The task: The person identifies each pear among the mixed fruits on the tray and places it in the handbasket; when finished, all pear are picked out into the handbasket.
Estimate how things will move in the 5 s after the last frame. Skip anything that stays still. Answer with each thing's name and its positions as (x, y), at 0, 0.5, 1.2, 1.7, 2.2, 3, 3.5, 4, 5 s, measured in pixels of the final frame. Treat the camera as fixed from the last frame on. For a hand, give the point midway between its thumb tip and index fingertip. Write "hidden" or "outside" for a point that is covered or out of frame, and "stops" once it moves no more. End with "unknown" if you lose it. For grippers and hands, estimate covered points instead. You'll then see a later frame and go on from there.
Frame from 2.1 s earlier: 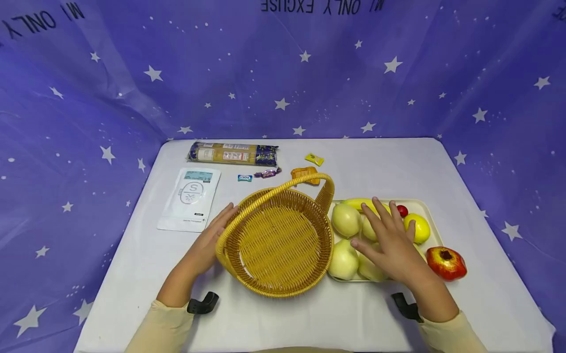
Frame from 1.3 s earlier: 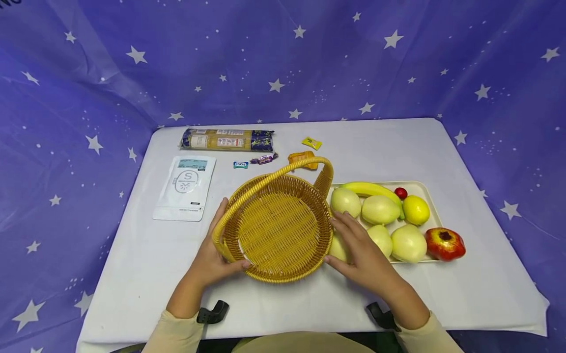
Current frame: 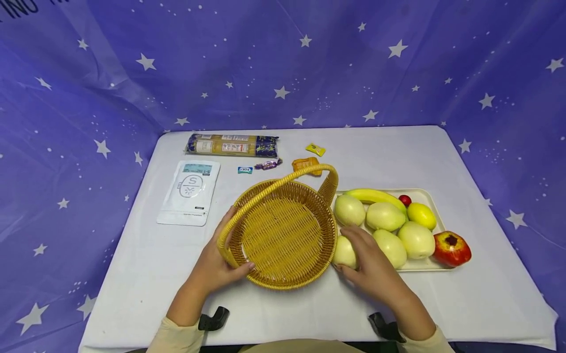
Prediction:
pale yellow pear: (346, 252) (351, 228) (281, 208) (254, 208) (245, 227) (250, 243) (258, 250) stops
pale yellow pear: (390, 248) (390, 248) (390, 248) (390, 248) (390, 248) (390, 248) (390, 248) (390, 248) (346, 251)
right hand: (340, 248) (346, 225) (274, 210) (245, 209) (238, 229) (236, 241) (282, 228) (367, 241) (349, 252)

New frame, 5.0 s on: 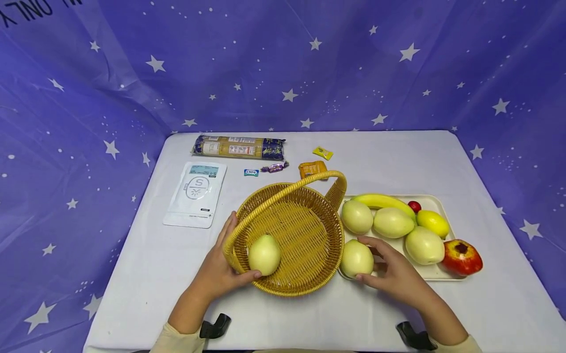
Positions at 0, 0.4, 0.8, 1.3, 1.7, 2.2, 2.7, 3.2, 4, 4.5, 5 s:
pale yellow pear: (356, 260) (365, 242) (332, 235) (274, 211) (261, 212) (254, 228) (254, 240) (257, 245) stops
pale yellow pear: (424, 246) (424, 246) (424, 246) (424, 246) (424, 246) (424, 246) (424, 246) (422, 248) (419, 249) (409, 255) (414, 239)
right hand: (357, 258) (367, 242) (335, 235) (272, 210) (258, 211) (250, 229) (247, 233) (335, 230) (422, 241) (405, 250) (410, 236)

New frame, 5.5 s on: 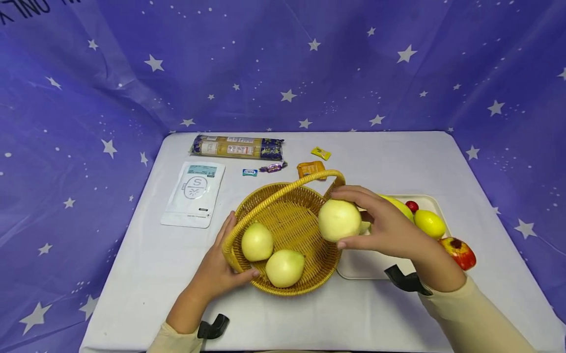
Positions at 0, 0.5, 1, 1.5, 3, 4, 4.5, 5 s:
pale yellow pear: (340, 221) (279, 209) (266, 211) (264, 217) (270, 226) stops
pale yellow pear: (390, 221) (390, 221) (390, 221) (390, 221) (387, 225) (378, 222) (313, 224) (264, 209)
right hand: (334, 222) (269, 209) (257, 211) (256, 214) (387, 223) (376, 223) (309, 226) (258, 209)

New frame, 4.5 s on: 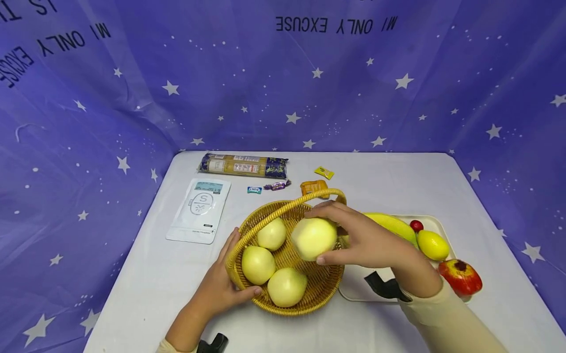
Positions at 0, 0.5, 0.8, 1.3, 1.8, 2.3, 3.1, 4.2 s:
pale yellow pear: (314, 238) (267, 223) (261, 219) (258, 226) (264, 234) (266, 234) (267, 230) (267, 230)
right hand: (310, 240) (262, 223) (255, 221) (252, 228) (259, 232) (259, 228) (355, 233) (351, 237)

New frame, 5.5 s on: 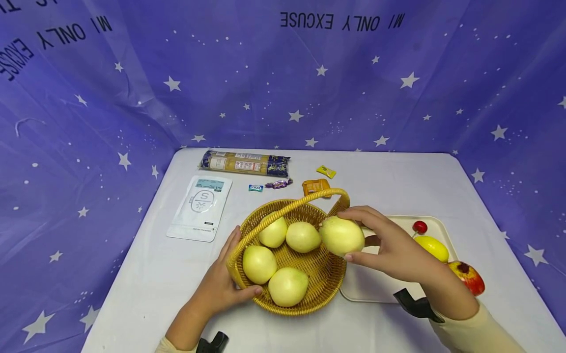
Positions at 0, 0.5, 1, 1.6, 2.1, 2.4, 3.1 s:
pale yellow pear: (341, 235) (288, 230) (286, 250) stops
right hand: (341, 237) (289, 236) (282, 253) (281, 250) (280, 254) (280, 254) (279, 244)

